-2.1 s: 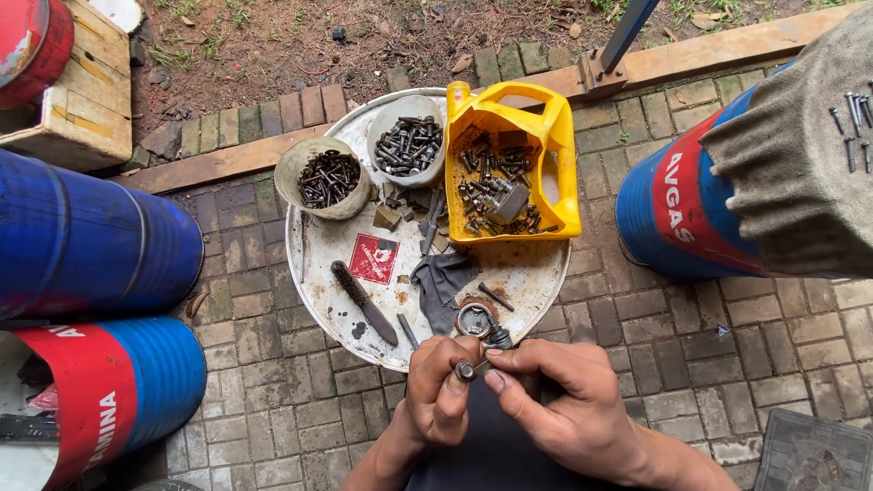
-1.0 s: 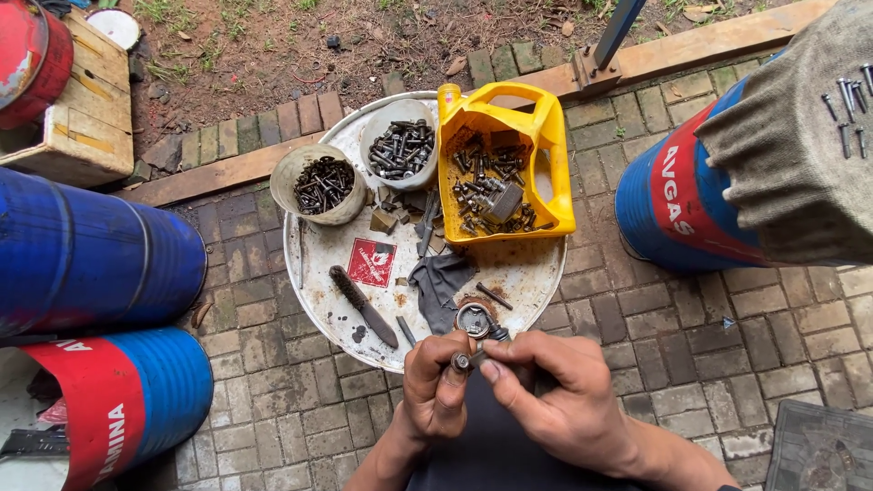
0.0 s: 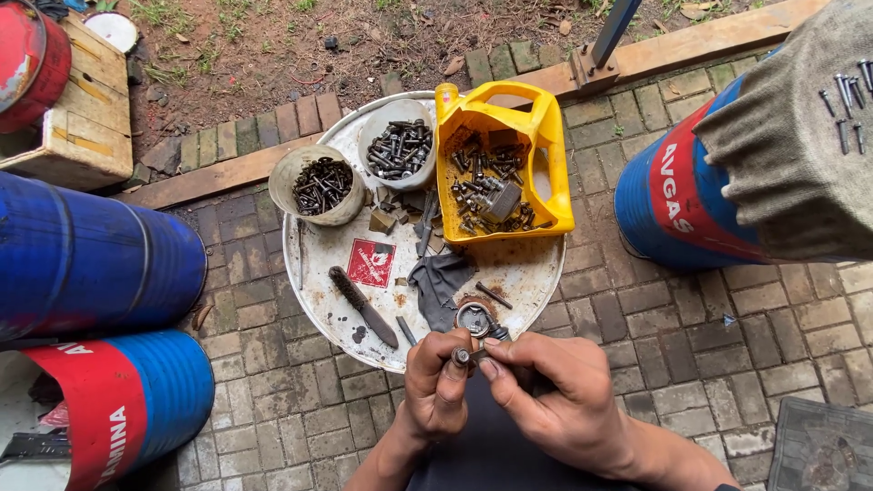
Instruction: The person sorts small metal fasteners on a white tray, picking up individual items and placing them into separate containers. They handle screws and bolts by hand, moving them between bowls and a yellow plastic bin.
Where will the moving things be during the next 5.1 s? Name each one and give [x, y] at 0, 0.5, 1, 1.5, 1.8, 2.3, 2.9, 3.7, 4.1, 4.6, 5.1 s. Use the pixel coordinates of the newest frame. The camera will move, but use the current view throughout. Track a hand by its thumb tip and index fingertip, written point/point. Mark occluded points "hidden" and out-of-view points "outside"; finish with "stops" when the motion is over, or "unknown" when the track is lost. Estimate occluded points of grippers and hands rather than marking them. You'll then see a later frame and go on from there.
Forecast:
steel bolt: [461, 356] [461, 356] [461, 360] [461, 371] [455, 391] [459, 385] [462, 390] [461, 398] [460, 394] [456, 397] [458, 404]
knife with cloth-wrapped handle: [479, 355] [477, 356] [477, 365] [477, 373] [478, 350] [478, 390] [480, 392] [485, 365] [482, 401] stops
left hand: [463, 362]/[467, 362] [460, 363]/[467, 361] [461, 364]/[467, 366] [462, 374]/[465, 380] [457, 389]/[461, 396] [457, 388]/[461, 394] [456, 389]/[466, 400] [458, 395]/[459, 412] [453, 390]/[467, 419] [456, 388]/[456, 425] [460, 389]/[448, 425]
right hand: [486, 366]/[489, 353] [487, 368]/[492, 360] [482, 376]/[490, 369] [485, 387]/[493, 376] [487, 363]/[491, 352] [483, 399]/[488, 387] [485, 399]/[488, 384] [493, 385]/[497, 378] [486, 409]/[486, 393] [486, 402]/[492, 391] [492, 407]/[495, 390]

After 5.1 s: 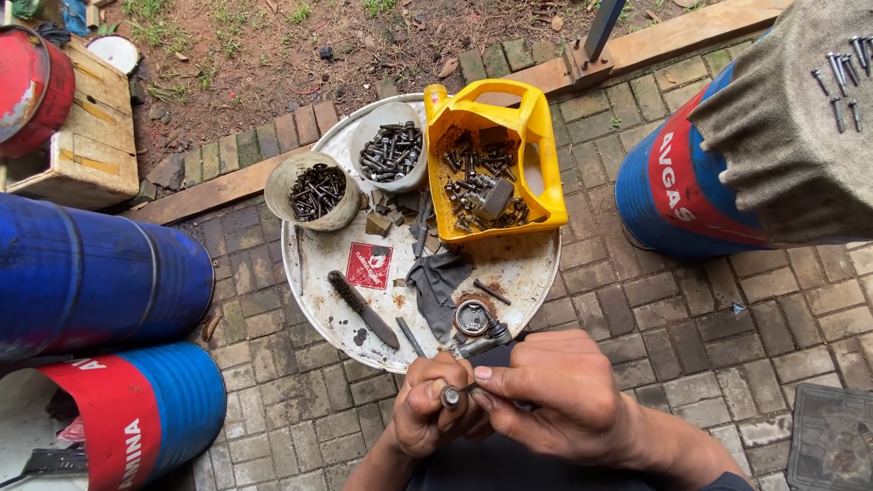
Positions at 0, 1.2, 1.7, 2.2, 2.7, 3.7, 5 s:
steel bolt: [450, 397] [458, 405] [463, 406] [459, 389] [454, 339] [359, 343] hidden
knife with cloth-wrapped handle: [471, 389] [482, 391] [483, 389] [496, 372] [488, 335] hidden [494, 291]
gray rag: [436, 284] [436, 284] [436, 284] [436, 284] [436, 284] [427, 289] [324, 348]
left hand: [451, 381]/[442, 419] [456, 394]/[439, 419] [457, 393]/[440, 418] [452, 382]/[458, 411] [445, 348]/[459, 370] [370, 336]/[369, 329] [311, 345]/[316, 349]
right hand: [479, 397]/[482, 380] [465, 418]/[523, 385] [467, 419]/[526, 385] [496, 398]/[526, 381] [479, 355]/[470, 332] [450, 273]/[446, 250] [324, 328]/[327, 336]

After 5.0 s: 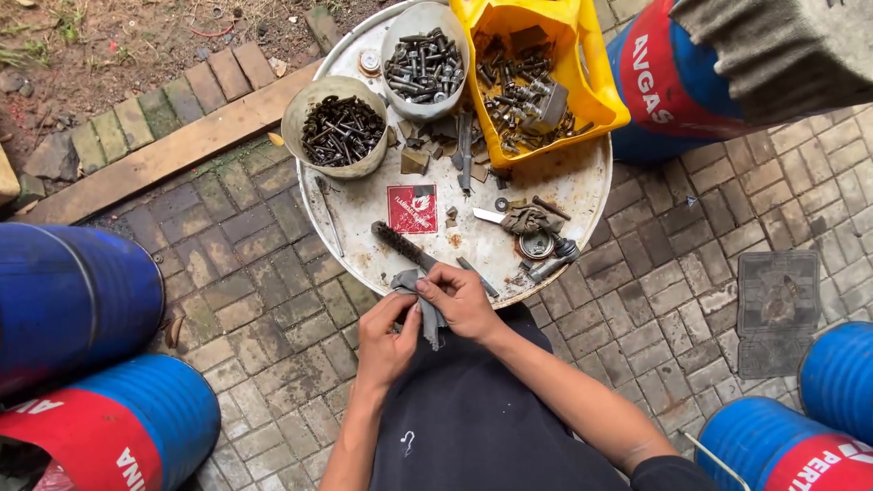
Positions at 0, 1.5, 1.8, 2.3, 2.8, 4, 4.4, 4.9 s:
steel bolt: hidden [450, 266] [456, 272] [434, 273] [443, 302] [438, 273] [443, 273] [444, 262]
gray rag: [423, 303] [391, 249] stops
folded gray sandpaper strip: [464, 150] [464, 150] [464, 150] [464, 150] [455, 177] [468, 228] [493, 229] [497, 225]
left hand: [417, 301]/[424, 303] [452, 272]/[455, 269] [458, 279]/[462, 273] [438, 281]/[438, 275] [447, 305]/[452, 301] [481, 271]/[452, 280] [481, 273]/[455, 280] [486, 258]/[455, 270]
right hand: [414, 282]/[416, 290] [462, 209]/[464, 202] [466, 213]/[464, 202] [460, 223]/[465, 217] [458, 217]/[450, 184] [468, 261]/[476, 260] [476, 266]/[475, 255] [479, 255]/[480, 240]

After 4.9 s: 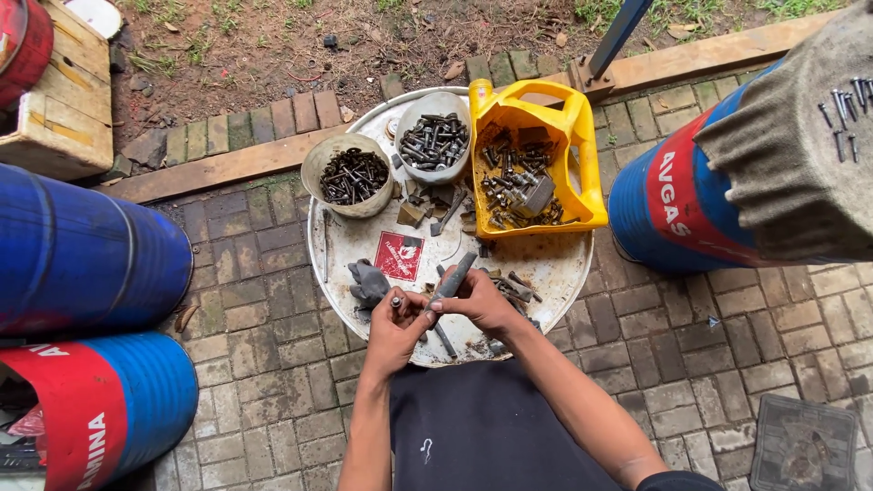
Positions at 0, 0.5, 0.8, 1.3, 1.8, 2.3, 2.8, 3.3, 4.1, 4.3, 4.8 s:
steel bolt: [396, 303] [401, 304] [394, 314] [381, 315] [377, 298] [377, 300] [372, 299] [371, 302] [395, 262] [393, 264] [374, 281]
knife with cloth-wrapped handle: [502, 285] [502, 285] [502, 285] [502, 285] [475, 277] [476, 296] [505, 282] [467, 266] stops
folded gray sandpaper strip: [452, 282] [452, 295] [435, 304] [412, 318] [407, 303] [406, 304] [402, 303] [400, 304] [409, 265] [410, 266] [402, 279]
long dark bolt: [524, 285] [524, 285] [524, 285] [524, 285] [521, 280] [517, 274] [512, 266] [532, 246] stops
small metal scraper: [446, 214] [446, 214] [446, 214] [446, 214] [446, 214] [446, 214] [446, 214] [446, 214] [432, 228] [428, 232] [421, 236]
left hand: [435, 310]/[403, 313] [438, 314]/[404, 315] [424, 323]/[397, 325] [410, 315]/[386, 326] [405, 303]/[382, 311] [402, 304]/[382, 313] [398, 302]/[380, 312] [397, 302]/[379, 313] [409, 269]/[404, 271] [407, 271]/[404, 271] [392, 282]/[382, 289]
right hand: [431, 306]/[438, 293] [428, 312]/[437, 306] [423, 314]/[427, 318] [426, 308]/[432, 304] [481, 264]/[486, 252] [475, 260]/[475, 254] [451, 292]/[451, 272] [433, 282]/[433, 270] [442, 246]/[445, 226] [445, 254]/[442, 240] [444, 251]/[444, 248]

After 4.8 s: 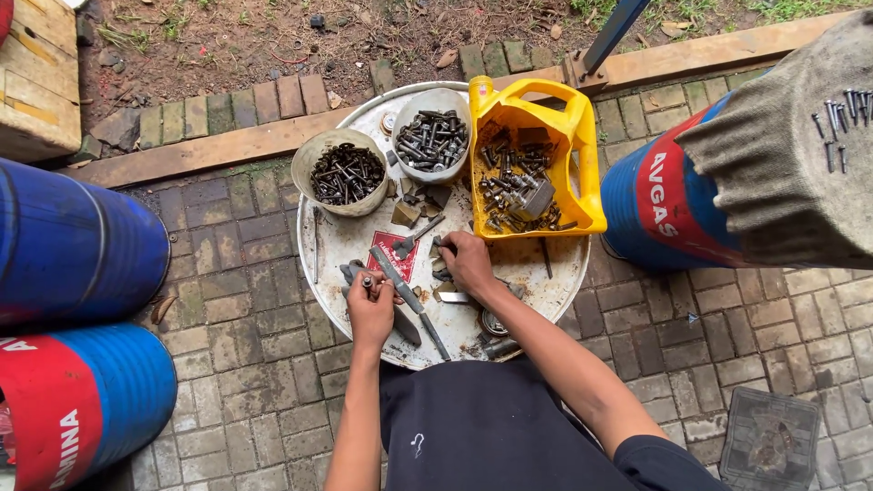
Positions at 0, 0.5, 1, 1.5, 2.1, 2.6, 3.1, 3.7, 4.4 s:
steel bolt: [368, 282] [365, 293] [366, 297] [360, 303] [356, 304] [356, 305] [352, 306] [361, 299] [383, 300]
folded gray sandpaper strip: [397, 280] [398, 289] [397, 293] [391, 299] [387, 302] [388, 303] [384, 302] [395, 300] [434, 295]
small metal scraper: [416, 236] [416, 236] [409, 241] [403, 250] [401, 255] [404, 242] [418, 250] stops
left hand: [387, 283]/[377, 292] [387, 293]/[374, 303] [388, 296]/[373, 307] [382, 298]/[367, 312] [379, 299]/[363, 314] [379, 300]/[365, 313] [374, 298]/[361, 313] [391, 295]/[372, 308] [422, 308]/[389, 311]
right hand: [439, 251]/[439, 247] [429, 264]/[432, 243] [410, 257]/[419, 224] [403, 250]/[408, 223] [386, 239]/[397, 203] [397, 241]/[414, 213] [434, 217]/[434, 217] [436, 203]/[435, 227] [430, 279]/[451, 274]

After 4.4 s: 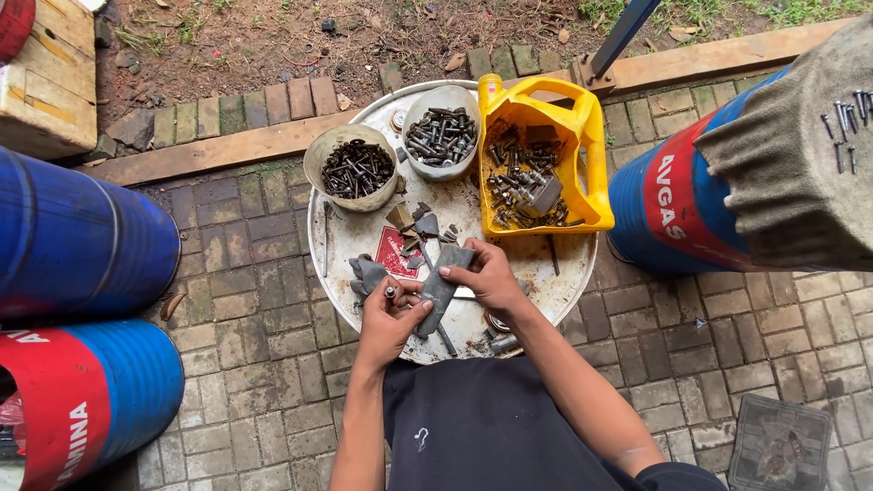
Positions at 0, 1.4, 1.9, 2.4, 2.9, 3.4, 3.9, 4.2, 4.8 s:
steel bolt: [390, 292] [417, 298] [413, 296] [409, 298] [414, 295] [422, 296] [416, 304] stops
folded gray sandpaper strip: [441, 288] [440, 319] [444, 306] [441, 304] [443, 311] [443, 313] [441, 319] stops
left hand: [428, 301]/[396, 303] [443, 320]/[419, 322] [440, 317]/[414, 318] [442, 321]/[409, 321] [442, 309]/[421, 315] [442, 307]/[429, 312] [443, 314]/[417, 317] stops
right hand: [436, 272]/[457, 267] [448, 304]/[455, 315] [442, 302]/[450, 303] [443, 306]/[447, 309] [448, 299]/[445, 306] [449, 299]/[455, 310] [451, 309]/[459, 313] [449, 310]/[460, 314] [447, 309]/[452, 314]

